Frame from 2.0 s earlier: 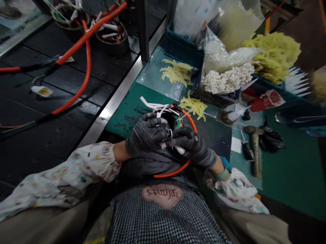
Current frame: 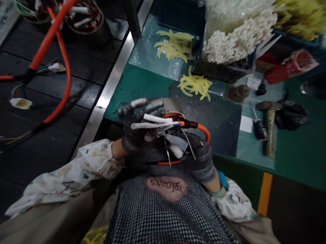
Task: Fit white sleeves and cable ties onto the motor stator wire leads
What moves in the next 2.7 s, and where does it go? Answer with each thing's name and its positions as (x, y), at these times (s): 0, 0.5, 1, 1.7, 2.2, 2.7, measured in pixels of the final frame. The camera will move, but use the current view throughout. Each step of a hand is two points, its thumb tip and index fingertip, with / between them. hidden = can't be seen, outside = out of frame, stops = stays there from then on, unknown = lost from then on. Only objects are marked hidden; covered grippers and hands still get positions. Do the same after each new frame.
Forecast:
motor stator with orange cable: (166, 125) (167, 124) (186, 113) (194, 109) (188, 108) (183, 111)
small white glue bottle: (177, 142) (179, 139) (201, 132) (211, 122) (254, 94) (253, 85)
right hand: (174, 142)/(172, 134) (177, 140)/(177, 135) (193, 133)/(192, 127) (200, 121)/(201, 118) (252, 99)/(246, 93) (228, 115)/(221, 108)

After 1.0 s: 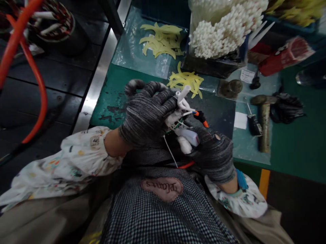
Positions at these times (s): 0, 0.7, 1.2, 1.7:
motor stator with orange cable: (174, 115) (184, 109) (177, 109) (172, 113)
small white glue bottle: (188, 136) (200, 124) (246, 90) (244, 80)
left hand: (180, 111)/(182, 102) (193, 96)/(185, 98) (189, 105)/(183, 87) (174, 121)/(172, 85)
right hand: (183, 135)/(183, 129) (190, 122)/(192, 118) (244, 94)/(238, 89) (219, 114)/(212, 106)

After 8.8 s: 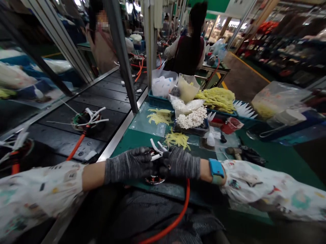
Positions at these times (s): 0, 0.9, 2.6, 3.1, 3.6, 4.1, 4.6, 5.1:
motor stator with orange cable: (156, 168) (170, 165) (157, 164) (157, 165) (155, 164) (163, 174) (164, 174) (168, 178)
green curved circuit board: hidden hidden hidden (180, 156) (150, 170) hidden hidden hidden
yellow curved insulating piece: hidden hidden (146, 126) (166, 177) hidden hidden hidden hidden
left hand: (150, 169)/(155, 170) (181, 173)/(185, 164) (145, 130)/(149, 122) (153, 181)/(162, 174) (136, 169)/(143, 158) (154, 190)/(164, 161) (157, 186)/(163, 160) (171, 201)/(176, 168)
right hand: (157, 160)/(162, 163) (187, 189)/(177, 189) unknown

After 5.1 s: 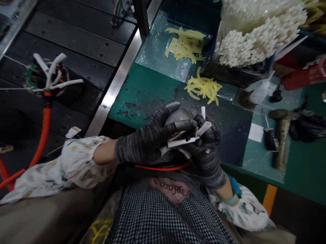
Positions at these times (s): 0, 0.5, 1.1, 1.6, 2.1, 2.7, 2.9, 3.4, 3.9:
motor stator with orange cable: (182, 132) (183, 131) (191, 131) (179, 110) stops
green curved circuit board: hidden hidden hidden (180, 122) (190, 121) (182, 123) stops
left hand: (180, 154)/(198, 123) (178, 143)/(182, 120) (189, 143)/(200, 119) (177, 122)/(186, 91) (179, 127)/(180, 126) (173, 130)/(180, 127) (175, 128)/(179, 125) (175, 128)/(180, 125) (178, 128)/(180, 127)
right hand: (181, 140)/(190, 120) (180, 144)/(178, 133) (192, 142)/(187, 131) (186, 116)/(181, 111) (195, 115)/(188, 111) (243, 68)/(255, 59) (244, 60)/(251, 58) (243, 64)/(252, 61) (257, 134)/(254, 125)

